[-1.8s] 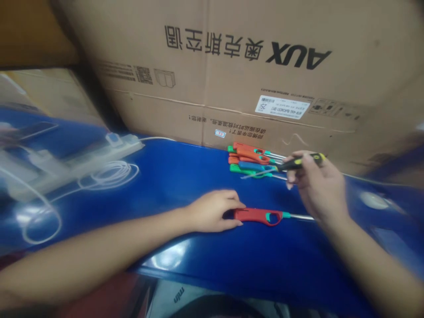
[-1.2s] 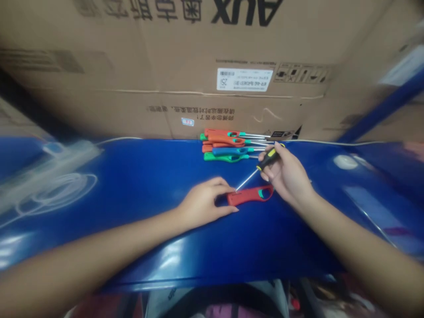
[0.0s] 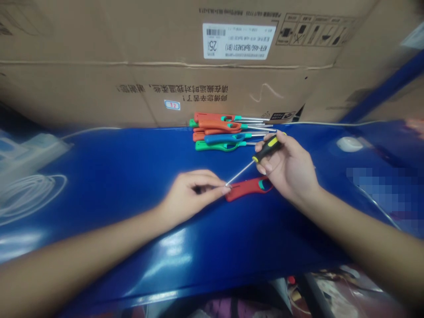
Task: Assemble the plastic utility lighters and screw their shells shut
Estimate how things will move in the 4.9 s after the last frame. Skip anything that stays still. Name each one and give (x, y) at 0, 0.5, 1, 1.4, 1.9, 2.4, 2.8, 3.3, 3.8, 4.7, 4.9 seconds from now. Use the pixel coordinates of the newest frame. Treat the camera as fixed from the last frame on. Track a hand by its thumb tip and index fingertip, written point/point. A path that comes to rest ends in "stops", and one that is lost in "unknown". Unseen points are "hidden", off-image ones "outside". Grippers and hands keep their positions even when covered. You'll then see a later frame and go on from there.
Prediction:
black and yellow screwdriver: (258, 157) (260, 157) (265, 159) (265, 164) (263, 163) (260, 160) (256, 163) (256, 166) (255, 166) (253, 161) (257, 163)
left hand: (229, 192)/(230, 191) (229, 192)/(229, 193) (230, 193)/(230, 194) (232, 198)/(231, 199) (239, 212)/(239, 195) (233, 203)/(239, 186) (233, 204)/(239, 187) (234, 203)/(240, 188) (233, 203)/(240, 187) (238, 205)/(249, 189) (242, 203)/(249, 186)
right hand: (275, 129)/(269, 140) (281, 125)/(273, 139) (275, 152)/(273, 122) (257, 180)/(287, 122) (252, 181)/(277, 123) (251, 177)/(273, 123) (249, 179)/(267, 130) (251, 184)/(267, 140) (251, 182)/(262, 139) (253, 163)/(237, 134) (258, 167)/(250, 133)

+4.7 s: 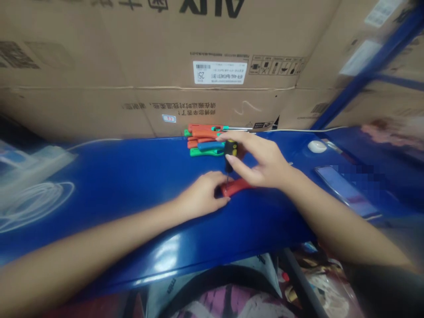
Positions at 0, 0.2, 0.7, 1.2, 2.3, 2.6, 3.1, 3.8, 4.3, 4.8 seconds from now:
black and yellow screwdriver: (230, 159) (233, 160) (234, 165) (233, 160) (237, 165) (241, 166) (236, 161) (239, 162) (234, 159) (233, 163)
right hand: (230, 161)/(217, 141) (235, 164)/(225, 140) (242, 165)/(224, 150) (242, 155)/(226, 143) (241, 160)/(227, 150) (240, 164)/(227, 153) (246, 158)/(228, 139) (235, 163)/(229, 149) (241, 157)/(225, 142) (232, 168)/(221, 152)

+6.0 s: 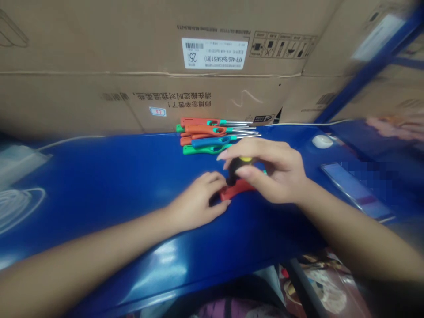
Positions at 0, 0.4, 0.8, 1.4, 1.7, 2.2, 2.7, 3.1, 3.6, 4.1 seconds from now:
black and yellow screwdriver: (236, 169) (235, 167) (234, 162) (233, 167) (241, 171) (230, 166) (230, 169) (233, 172) (241, 167) (299, 107)
red utility lighter: (242, 186) (241, 186) (243, 185) (243, 185) (241, 187) (241, 187) (242, 186) (242, 186) (246, 193) (233, 187)
left hand: (230, 200)/(235, 191) (230, 201)/(235, 188) (230, 201)/(235, 188) (229, 201)/(235, 190) (230, 201)/(234, 193) (231, 201)/(231, 197) (231, 201)/(231, 196) (230, 201)/(232, 195) (231, 200)/(236, 191) (208, 195)/(217, 186)
right hand: (237, 170)/(222, 161) (237, 171)/(217, 150) (242, 153)/(224, 139) (237, 166)/(222, 154) (231, 174)/(226, 167) (233, 170)/(213, 154) (237, 172)/(213, 157) (243, 171)/(215, 163) (232, 167)/(220, 157) (275, 118)/(275, 103)

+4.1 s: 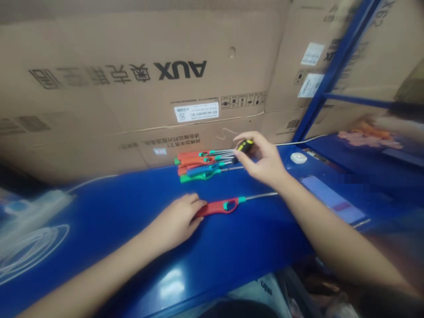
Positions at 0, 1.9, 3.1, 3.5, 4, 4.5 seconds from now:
black and yellow screwdriver: (240, 150) hidden (260, 166) stops
red utility lighter: (222, 207) (208, 159) (200, 173) stops
green utility lighter: (200, 177) (211, 174) (207, 219) (220, 242) (223, 238) (225, 223)
blue utility lighter: (204, 170) hidden (215, 201) (222, 211) (223, 205) (223, 207)
orange utility lighter: (184, 171) hidden (212, 189) (215, 199) stops
orange utility lighter: (197, 155) hidden (205, 182) (207, 185) (205, 190) (206, 189)
left hand: (201, 216)/(209, 207) (214, 163)/(208, 154) (215, 194)/(210, 175) (224, 206)/(211, 181) (225, 253)/(229, 213) (216, 234)/(234, 217)
right hand: (235, 154)/(235, 144) (250, 171)/(251, 165) (220, 203)/(215, 172) (221, 200)/(217, 178) (225, 185)/(220, 167) (225, 184)/(221, 170)

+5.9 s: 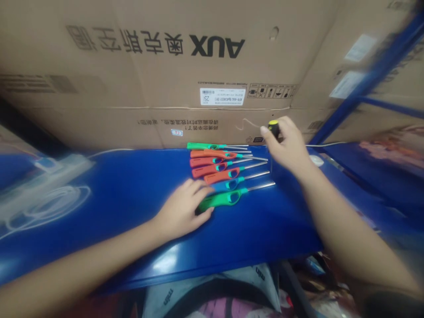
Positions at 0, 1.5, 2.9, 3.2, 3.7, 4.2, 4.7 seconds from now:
black and yellow screwdriver: (273, 140) (214, 178) (213, 186) (210, 185) (208, 183) (205, 185) (210, 184)
left hand: (210, 208)/(214, 194) (213, 214)/(215, 203) (216, 215)/(220, 204) (217, 215)/(220, 202) (217, 215)/(221, 203) (216, 216)/(214, 204) (215, 216)/(213, 207)
right hand: (268, 127)/(275, 135) (211, 181)/(211, 165) (208, 186)/(206, 176) (214, 182)/(205, 165) (213, 176)/(205, 165) (214, 180)/(199, 163) (212, 183)/(203, 166)

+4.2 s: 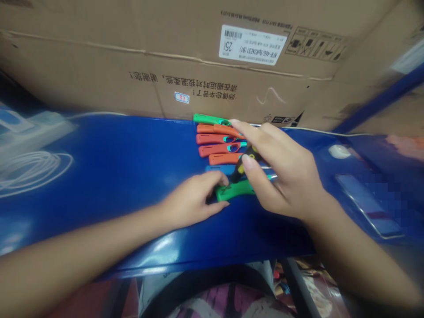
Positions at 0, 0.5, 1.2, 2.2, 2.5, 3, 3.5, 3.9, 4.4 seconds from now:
black and yellow screwdriver: (241, 169) (249, 167) (246, 170) (244, 165) (244, 167) (245, 166) (243, 166) (245, 166) (246, 168)
right hand: (242, 161)/(224, 133) (239, 165)/(229, 139) (243, 170)/(229, 145) (243, 167)/(230, 131) (245, 166)/(229, 135) (242, 168)/(232, 137) (242, 170)/(231, 139) (246, 169)/(233, 136) (248, 170)/(232, 141)

